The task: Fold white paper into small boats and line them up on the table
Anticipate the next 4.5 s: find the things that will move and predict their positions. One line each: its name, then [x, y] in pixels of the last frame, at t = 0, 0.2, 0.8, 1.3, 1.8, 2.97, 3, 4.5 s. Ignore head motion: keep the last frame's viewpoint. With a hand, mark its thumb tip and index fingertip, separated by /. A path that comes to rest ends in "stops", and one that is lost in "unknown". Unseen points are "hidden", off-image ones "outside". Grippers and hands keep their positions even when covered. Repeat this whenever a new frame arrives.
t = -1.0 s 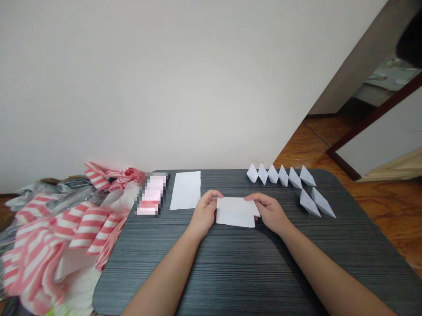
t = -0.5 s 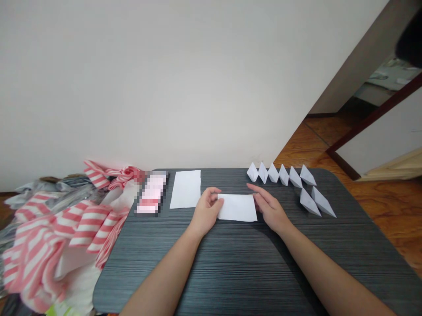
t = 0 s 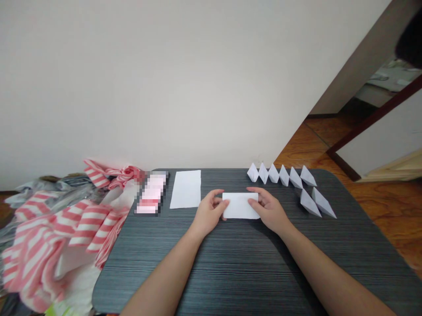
white paper sheet: [240, 205] [242, 205] [241, 204] [242, 204] [239, 203] [239, 202] [239, 202] [245, 218]
left hand: [229, 201]/[225, 192] [230, 202]/[229, 199] [227, 201]/[228, 204] [231, 203]/[228, 203] [229, 201]/[225, 202] [227, 201]/[227, 204] [227, 201]/[227, 204] [234, 212]/[231, 220]
right hand: [250, 201]/[248, 190] [250, 200]/[249, 189] [249, 201]/[248, 188] [250, 200]/[249, 188] [248, 202]/[248, 186] [248, 200]/[246, 190] [248, 200]/[246, 190] [246, 209]/[241, 201]

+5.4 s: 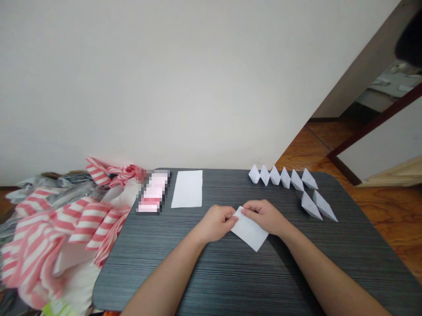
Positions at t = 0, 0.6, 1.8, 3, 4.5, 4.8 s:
white paper sheet: [251, 228] [252, 232] [245, 219] [238, 210] [244, 216] [245, 217]
left hand: [236, 218]/[229, 225] [237, 220]/[230, 227] [233, 206]/[235, 208] [225, 198]/[226, 200] [237, 211]/[232, 224] [238, 213]/[233, 226]
right hand: [243, 211]/[241, 216] [244, 209]/[242, 216] [249, 210]/[247, 214] [250, 207]/[250, 219] [252, 201]/[252, 212] [254, 199]/[255, 210]

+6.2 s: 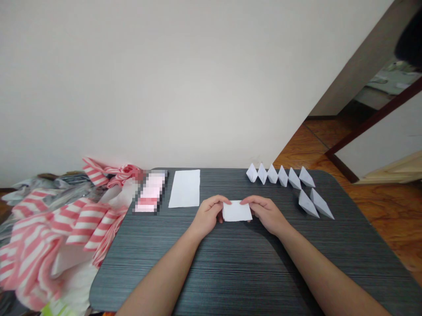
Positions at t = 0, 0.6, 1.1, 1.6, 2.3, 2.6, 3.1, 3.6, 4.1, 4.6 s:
white paper sheet: [237, 211] [234, 207] [234, 207] [233, 208] [233, 207] [233, 207] [233, 213] [233, 215] [233, 220] [235, 221]
left hand: [224, 203]/[230, 205] [228, 202]/[228, 200] [228, 202]/[228, 201] [228, 202]/[228, 200] [228, 202]/[228, 200] [228, 202]/[227, 198] [231, 205]/[234, 206] [234, 208]/[236, 211] [234, 210]/[236, 216] [235, 211]/[236, 218]
right hand: [249, 205]/[242, 205] [244, 206]/[239, 197] [244, 205]/[239, 196] [243, 208]/[238, 195] [242, 209]/[237, 195] [242, 210]/[237, 195] [241, 214]/[238, 199] [240, 215]/[237, 202] [239, 212]/[237, 213] [239, 211]/[238, 216]

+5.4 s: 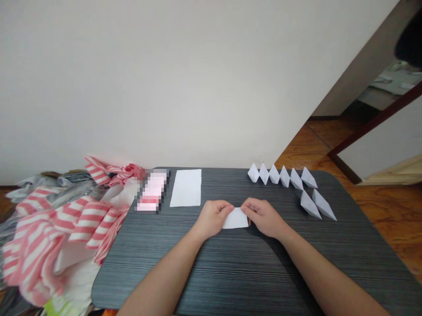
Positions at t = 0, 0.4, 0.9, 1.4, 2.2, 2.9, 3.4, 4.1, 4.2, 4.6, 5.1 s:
white paper sheet: [235, 219] [236, 215] [234, 210] [235, 207] [230, 209] [231, 213] stops
left hand: [232, 207]/[233, 216] [229, 202]/[231, 209] [227, 199]/[228, 207] [227, 200]/[230, 209] [227, 199]/[226, 203] [230, 202]/[229, 206] [234, 209]/[235, 210] [234, 207]/[232, 210] stops
right hand: [243, 208]/[243, 215] [245, 206]/[246, 212] [244, 205]/[246, 213] [246, 203]/[248, 214] [244, 214]/[239, 206] [243, 216]/[240, 214] [243, 209]/[244, 212] stops

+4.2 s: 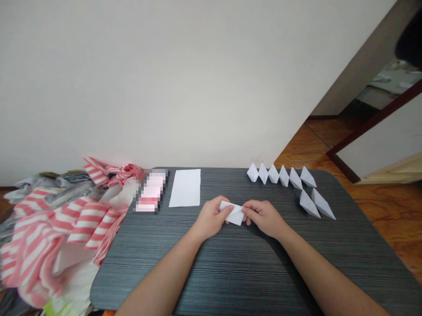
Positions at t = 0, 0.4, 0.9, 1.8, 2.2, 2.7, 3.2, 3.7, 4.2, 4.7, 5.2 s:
left hand: [234, 207]/[232, 209] [233, 207]/[232, 209] [233, 207]/[232, 208] [233, 208]/[233, 209] [235, 210]/[233, 209] [235, 212]/[233, 205] [234, 210]/[231, 204] [234, 208]/[230, 201] [235, 210]/[231, 201] [235, 211]/[232, 199] [232, 207]/[228, 189]
right hand: [243, 210]/[242, 216] [243, 208]/[244, 217] [243, 209]/[243, 215] [241, 210]/[242, 217] [242, 210]/[244, 218] [241, 210]/[242, 218] [243, 208]/[245, 215] [244, 206]/[247, 213] [243, 208]/[244, 214] [241, 210]/[244, 220] [246, 211]/[235, 204]

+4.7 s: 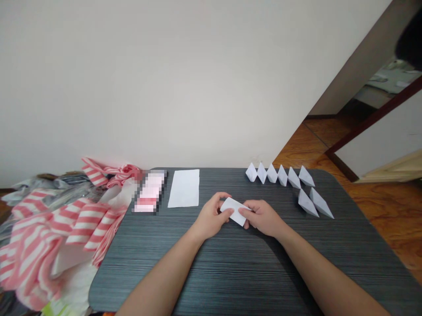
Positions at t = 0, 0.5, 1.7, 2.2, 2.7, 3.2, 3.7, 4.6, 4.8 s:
left hand: [234, 211]/[231, 199] [231, 207]/[227, 189] [233, 208]/[232, 210] [230, 204]/[231, 205] stops
right hand: [240, 210]/[243, 220] [245, 211]/[234, 204] [244, 207]/[238, 205] [246, 212]/[234, 207] [245, 210]/[237, 197] [247, 209]/[235, 205] [244, 208]/[238, 204] [243, 206]/[240, 212] [243, 205]/[242, 214]

